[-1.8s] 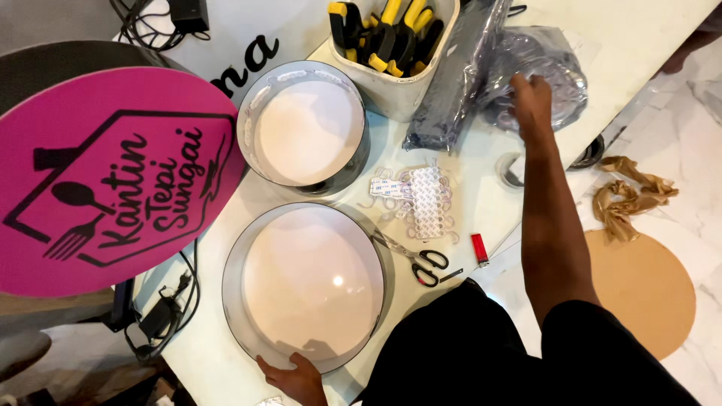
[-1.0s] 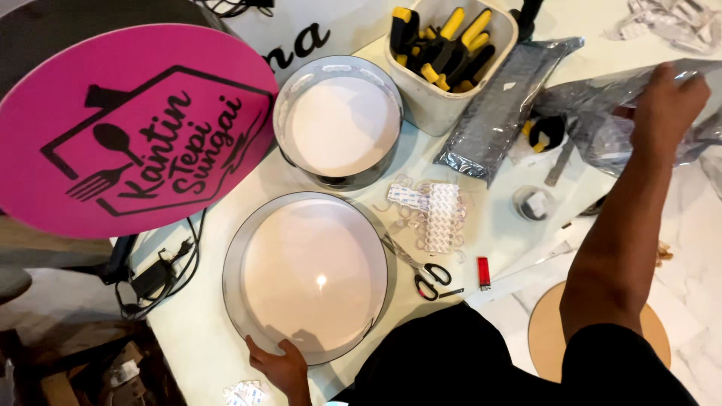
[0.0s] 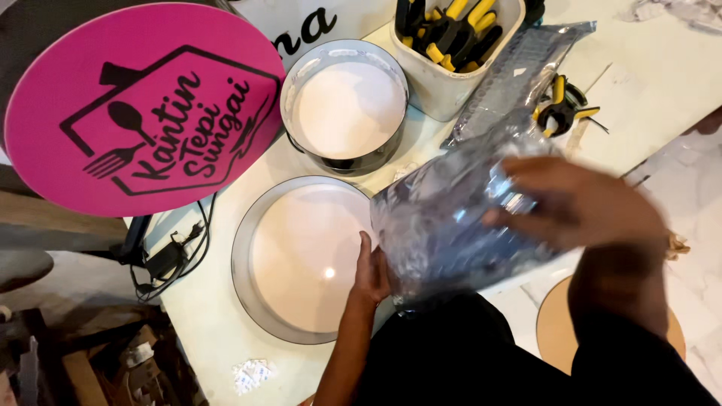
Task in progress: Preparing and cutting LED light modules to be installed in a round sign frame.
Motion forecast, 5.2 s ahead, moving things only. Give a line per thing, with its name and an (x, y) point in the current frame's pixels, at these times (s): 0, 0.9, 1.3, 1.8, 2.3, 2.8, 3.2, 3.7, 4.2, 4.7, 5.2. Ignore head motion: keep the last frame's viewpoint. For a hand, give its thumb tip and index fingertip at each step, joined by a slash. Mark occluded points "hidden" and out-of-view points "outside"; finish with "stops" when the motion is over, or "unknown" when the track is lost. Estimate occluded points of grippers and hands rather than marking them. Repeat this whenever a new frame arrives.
silver anti-static plastic bag: (463, 220) (442, 239) (420, 250) (414, 241) (400, 240) (408, 258) (411, 262) (396, 269) (401, 258) (373, 245) (394, 231)
white LED module strip with looped wires: hidden hidden hidden hidden hidden hidden hidden hidden hidden (432, 273) (429, 248)
right hand: (491, 223)/(473, 217) (476, 323)/(448, 306) (464, 294)/(425, 267) (432, 314)/(419, 269) (431, 306)/(408, 276) (425, 274)/(406, 253) (448, 297)/(398, 233) (414, 328)/(416, 291) (460, 355)/(435, 306) (448, 291)/(416, 260) (447, 292)/(403, 229)

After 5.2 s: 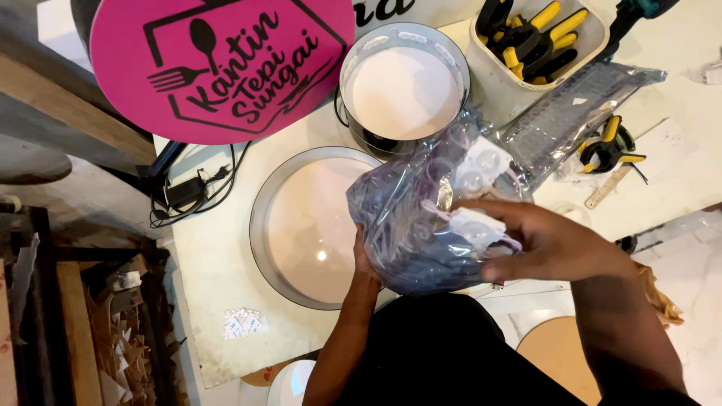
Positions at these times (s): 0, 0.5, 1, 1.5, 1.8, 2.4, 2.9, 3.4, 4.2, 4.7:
silver anti-static plastic bag: (429, 214) (424, 218) (421, 213) (410, 207) (413, 214) (465, 298) (479, 323) (468, 313) (432, 256) (443, 267)
white LED module strip with looped wires: (476, 229) (473, 204) (503, 191) (500, 173) (494, 184) (500, 275) (471, 282) (483, 287) (521, 307) (523, 264)
white LED module strip with looped wires: (483, 167) (489, 156) (481, 122) (460, 109) (467, 128) (446, 237) (414, 258) (425, 262) (364, 218) (393, 234)
left hand: (355, 220)/(380, 209) (354, 225)/(380, 212) (356, 219)/(377, 209) (356, 223)/(373, 214) (368, 229)/(383, 222) (393, 258)/(396, 235) (438, 309)/(433, 261) (445, 301)/(428, 256) (363, 232)/(353, 249) (386, 240)/(366, 263)
right hand: (484, 274)/(452, 207) (506, 194)/(473, 212) (551, 166)/(489, 171) (525, 159)/(508, 179) (487, 191)/(513, 125) (485, 289)/(473, 247) (457, 297)/(449, 265) (480, 307)/(462, 275) (564, 314)/(521, 306) (551, 278)/(520, 209)

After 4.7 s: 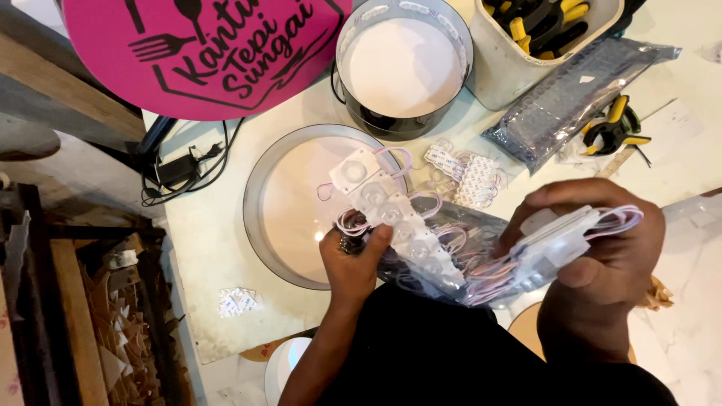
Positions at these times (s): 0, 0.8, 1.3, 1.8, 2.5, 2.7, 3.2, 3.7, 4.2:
silver anti-static plastic bag: (446, 254) (479, 283) (463, 263) (405, 285) (396, 296) (403, 293) (457, 262) (483, 223) (694, 141)
white LED module strip with looped wires: (536, 257) (469, 252) hidden hidden (494, 180) (492, 187) (491, 189) (524, 178) (524, 178)
white LED module strip with looped wires: (395, 220) (432, 193) hidden hidden (468, 177) (469, 181) (472, 179) (478, 177) (478, 177)
left hand: (387, 226)/(366, 249) (407, 228)/(393, 251) (390, 233)/(421, 229) (316, 323)/(333, 301) (281, 338)/(320, 325) (288, 334)/(329, 319) (314, 310)/(356, 290) (340, 180)/(384, 191) (344, 198)/(337, 188)
right hand: (565, 273)/(532, 196) (477, 257)/(448, 223) unknown

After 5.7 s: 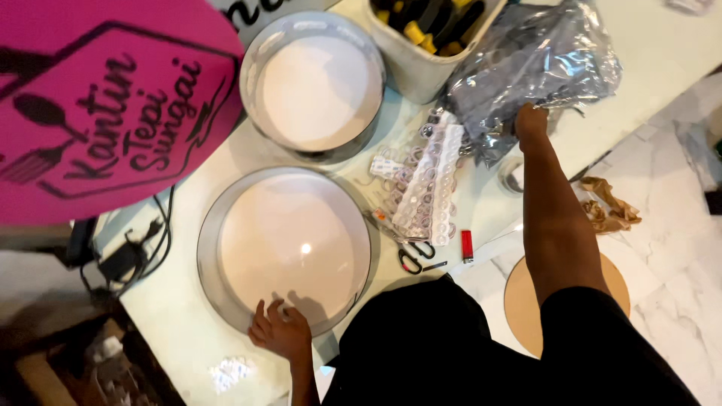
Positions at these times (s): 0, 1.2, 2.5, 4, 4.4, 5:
silver anti-static plastic bag: (536, 79) (515, 103) stops
white LED module strip with looped wires: (444, 186) (426, 216) outside outside (302, 395) outside
large round sign frame: (284, 253) (281, 253) (258, 256) (268, 237) stops
left hand: (282, 312)/(278, 302) (279, 310)/(284, 312) (266, 323)/(265, 320) (279, 358)/(267, 352) (271, 347)/(262, 346) (333, 346)/(320, 323)
right hand: (528, 107)/(534, 110) (413, 192)/(454, 176) (409, 349)/(398, 320) (348, 309)/(355, 297) (382, 265)/(376, 273) (367, 315)/(359, 305)

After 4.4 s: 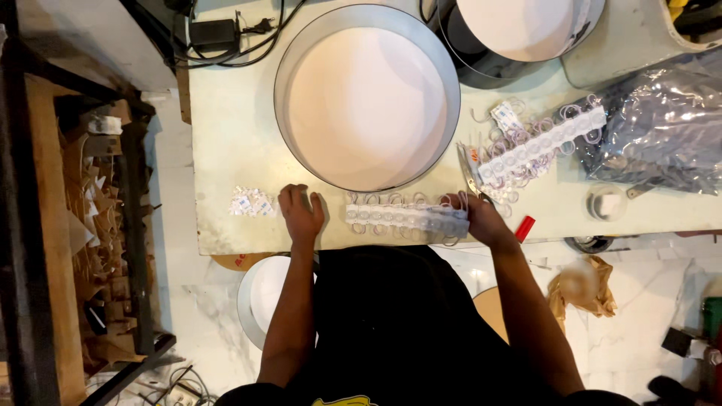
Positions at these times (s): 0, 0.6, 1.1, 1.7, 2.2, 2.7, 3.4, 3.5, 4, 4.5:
white LED module strip with looped wires: (406, 218) (402, 221) (373, 219) (332, 217) (345, 217) (367, 225) (375, 221) (375, 222) (374, 223) (388, 224)
left hand: (314, 195)/(306, 189) (402, 217)/(393, 194) (374, 237)/(377, 211) (259, 212)/(270, 204) (237, 241)/(232, 239) (242, 239)/(242, 240) (268, 231)/(263, 230) (263, 231)/(260, 230) (260, 228)/(259, 229) (274, 230)/(277, 229)
right hand: (456, 189)/(441, 194) (440, 212)/(431, 203) (380, 225)/(381, 218) (382, 242)/(396, 202) (447, 211)/(450, 187) (478, 231)/(484, 221) (478, 233)/(483, 232) (481, 234)/(488, 230) (486, 226)/(487, 238) (488, 233)/(513, 239)

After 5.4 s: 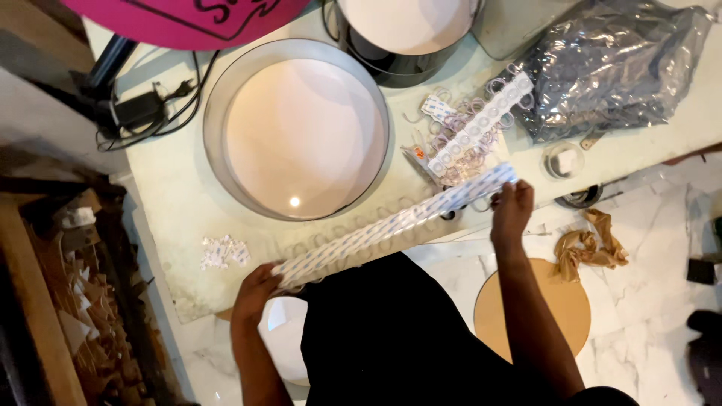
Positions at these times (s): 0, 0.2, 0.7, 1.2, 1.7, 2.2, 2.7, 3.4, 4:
white LED module strip with looped wires: (395, 224) (412, 203) (410, 199) (404, 203) (405, 205) (407, 207) (404, 213) (407, 210) (402, 206)
black-handled scissors: (440, 189) (440, 189) (440, 189) (442, 194) (456, 208) (485, 246) (360, 270) (343, 229) (327, 223)
left hand: (282, 276)/(284, 262) (301, 261)/(295, 251) (310, 249)/(302, 247) (308, 249)/(304, 246) (303, 247)/(301, 243) (312, 247)/(310, 244) (313, 252)/(307, 245) (309, 252)/(308, 244) (319, 250)/(314, 243)
right hand: (507, 184)/(511, 185) (523, 166)/(530, 167) (497, 175)/(528, 161) (441, 215)/(451, 197) (460, 223)/(470, 215) (500, 259)/(504, 250) (382, 274)/(359, 266) (360, 232)/(347, 218) (340, 229)/(334, 214)

